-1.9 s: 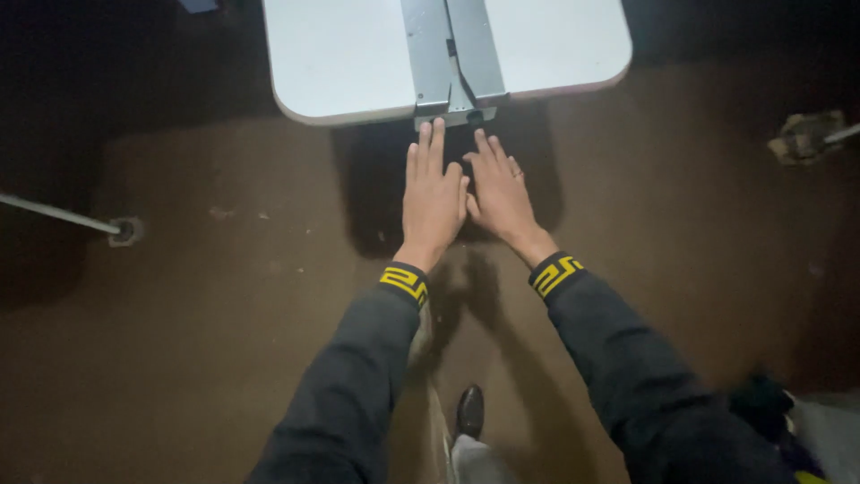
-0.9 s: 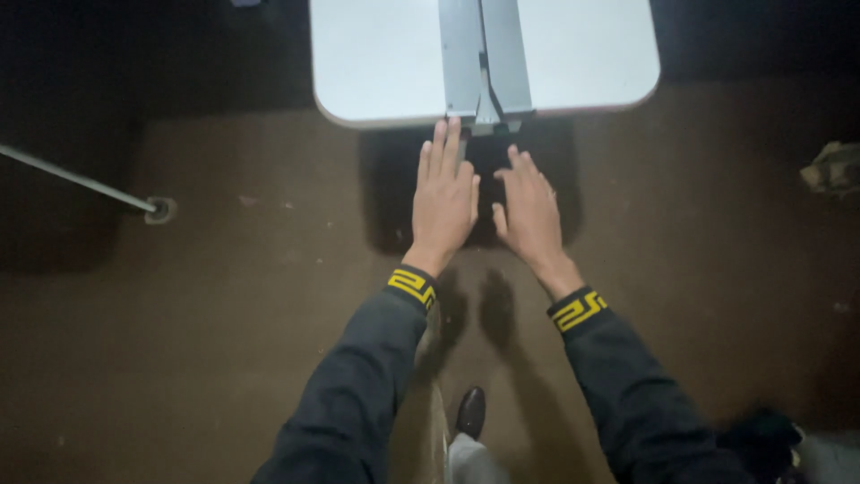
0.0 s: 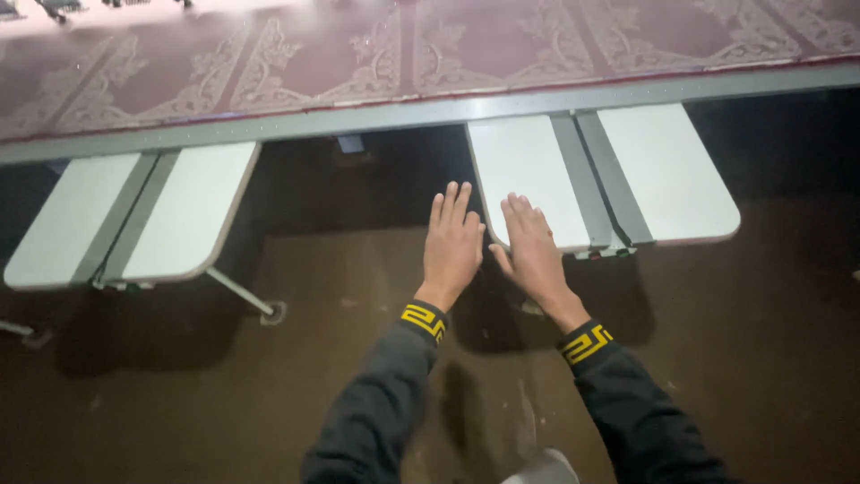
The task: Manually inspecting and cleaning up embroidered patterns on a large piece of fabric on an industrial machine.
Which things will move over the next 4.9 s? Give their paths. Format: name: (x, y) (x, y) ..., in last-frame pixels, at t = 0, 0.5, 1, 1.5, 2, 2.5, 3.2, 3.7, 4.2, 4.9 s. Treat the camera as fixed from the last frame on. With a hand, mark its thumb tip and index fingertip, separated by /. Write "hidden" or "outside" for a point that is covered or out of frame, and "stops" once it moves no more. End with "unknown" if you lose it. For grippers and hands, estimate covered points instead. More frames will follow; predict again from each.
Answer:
left hand: (483, 224)/(474, 218) (440, 126)/(434, 126) (430, 31)/(426, 32) (432, 4)/(428, 1) (452, 2)/(449, 5) (465, 22)/(465, 20) (462, 24)/(461, 22) (458, 32)/(457, 29) stops
right hand: (492, 243)/(502, 200) (443, 152)/(452, 113) (444, 49)/(454, 24) (446, 16)/outside (464, 11)/outside (470, 10)/(472, 9) (468, 19)/(471, 16) stops

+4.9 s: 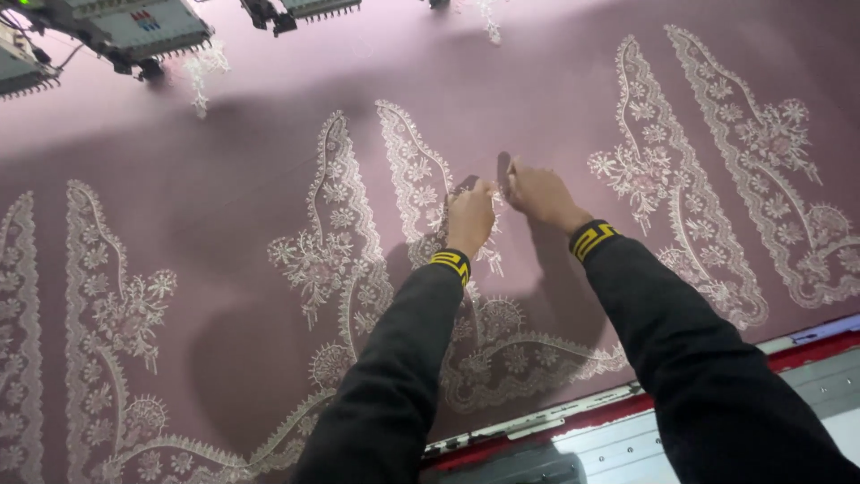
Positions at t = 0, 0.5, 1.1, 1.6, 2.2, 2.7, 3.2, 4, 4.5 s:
thin loose white thread: (500, 188) (525, 179) (538, 194) (559, 194) (594, 186) (595, 181) (549, 181) (528, 198) (524, 195)
left hand: (486, 198)/(485, 194) (507, 190)/(506, 191) (509, 196)/(510, 190) (530, 214)/(537, 207) (568, 197)/(563, 197) (580, 185)/(593, 191) (576, 173)/(584, 178) (574, 172)/(585, 179) (519, 182)/(532, 183)
right hand: (508, 189)/(514, 182) (543, 190)/(534, 179) (555, 195)/(557, 185) (587, 180)/(585, 180) (627, 177)/(622, 167) (607, 181)/(594, 173) (585, 183)/(577, 175) (521, 216)/(514, 210) (539, 192)/(529, 191)

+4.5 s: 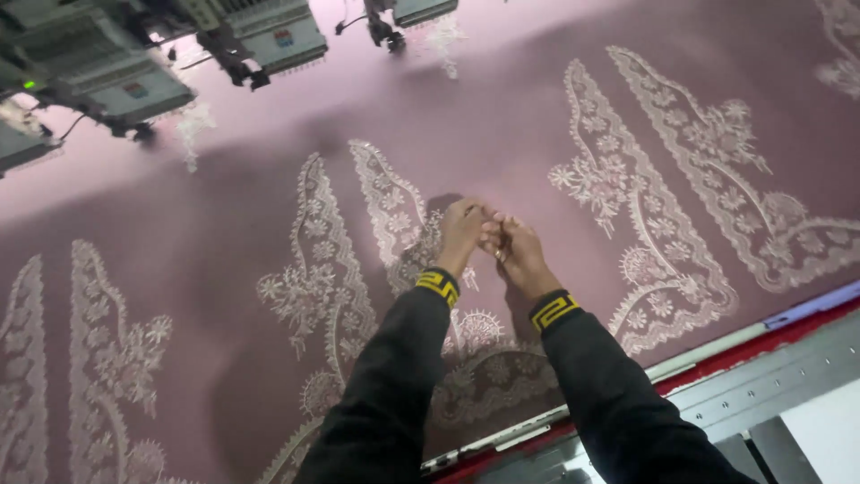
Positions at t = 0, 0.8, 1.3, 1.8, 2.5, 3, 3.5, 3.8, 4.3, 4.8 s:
thin loose white thread: (489, 221) (463, 204) (441, 204) (419, 203) (519, 195) (575, 168) (583, 149) (581, 153) (519, 224) hidden
left hand: (478, 210)/(492, 210) (441, 200)/(433, 199) (432, 201)/(431, 200) (410, 217)/(414, 213) (537, 172)/(543, 176) (570, 161)/(582, 164) (579, 179)/(587, 181) (570, 191)/(580, 190) (512, 218)/(517, 222) (470, 251)/(472, 253)
right hand: (506, 216)/(496, 216) (484, 201)/(477, 203) (459, 194)/(446, 175) (424, 207)/(435, 210) (504, 201)/(508, 202) (586, 141)/(574, 138) (578, 101)/(573, 99) (583, 104)/(577, 93) (532, 230)/(516, 242) (512, 259)/(512, 231)

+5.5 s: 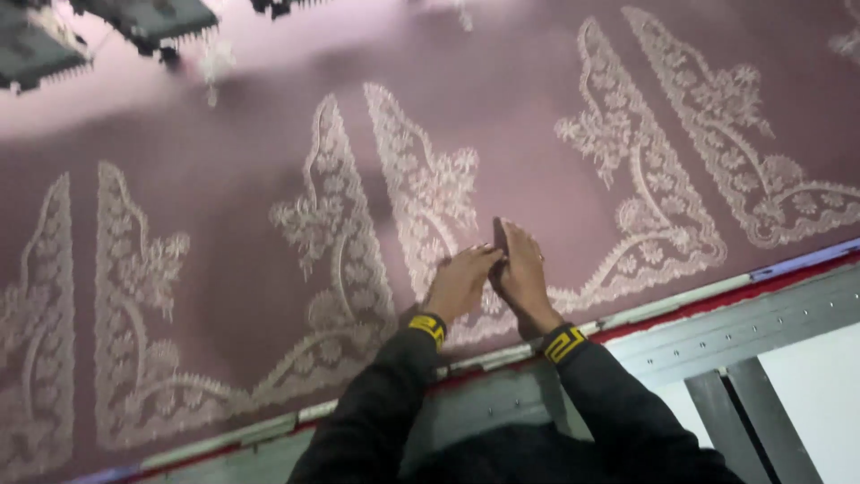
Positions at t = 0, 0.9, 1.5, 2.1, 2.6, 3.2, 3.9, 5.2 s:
left hand: (487, 270)/(501, 251) (452, 217)/(451, 214) (438, 226)/(439, 232) (459, 277)/(467, 264) (405, 288)/(414, 294) (320, 295)/(320, 309) (266, 237)/(265, 231) (221, 239)/(224, 239)
right hand: (501, 257)/(501, 222) (493, 272)/(493, 233) (458, 283)/(461, 279) (455, 278)/(455, 291) (408, 310)/(411, 308) (310, 316)/(302, 289) (271, 232)/(270, 225) (274, 240)/(277, 239)

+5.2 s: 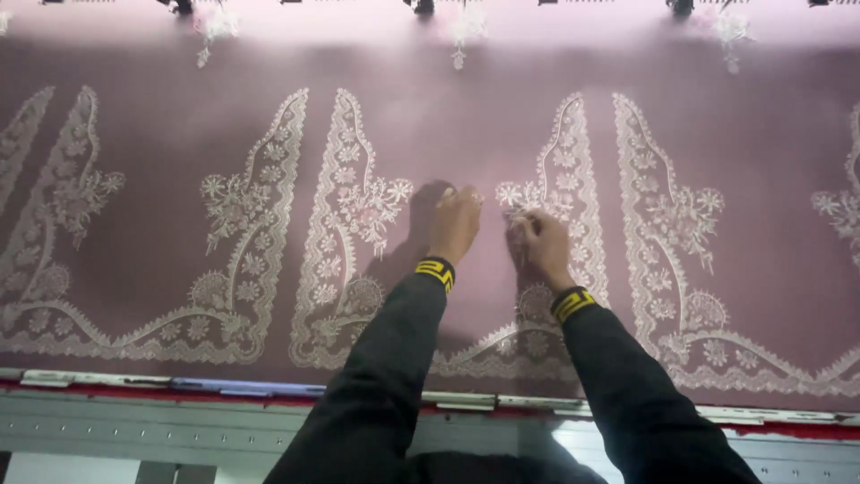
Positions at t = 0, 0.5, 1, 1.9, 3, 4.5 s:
left hand: (476, 201)/(476, 202) (435, 179)/(432, 173) (449, 175)/(443, 175) (475, 192)/(471, 194) (527, 195)/(532, 189) (341, 196)/(342, 187)
right hand: (519, 218)/(518, 218) (411, 192)/(413, 195) (449, 198)/(443, 199) (507, 209)/(502, 204) (522, 190)/(521, 181) (364, 200)/(360, 203)

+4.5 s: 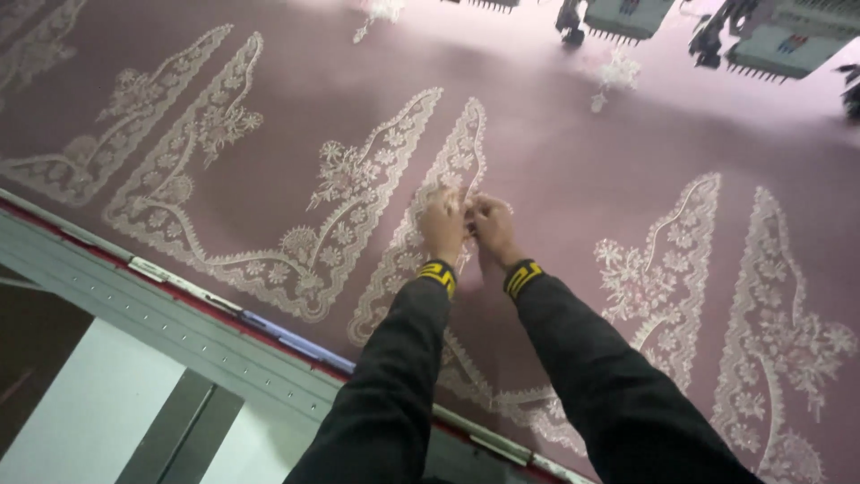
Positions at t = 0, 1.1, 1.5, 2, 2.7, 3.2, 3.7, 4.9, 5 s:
left hand: (451, 200)/(453, 192) (462, 197)/(463, 206) (469, 194)/(471, 198) (470, 182)/(472, 173) (479, 171)/(471, 173) (491, 185)/(492, 197) (620, 218)/(632, 225) (658, 265)/(676, 279) (653, 266)/(668, 268)
right hand: (468, 210)/(462, 212) (519, 198)/(516, 192) (494, 185)/(497, 180) (490, 176)/(496, 175) (484, 174)/(481, 166) (501, 180)/(500, 183) (555, 241)/(555, 237) (684, 207)/(678, 203) (674, 218)/(660, 217)

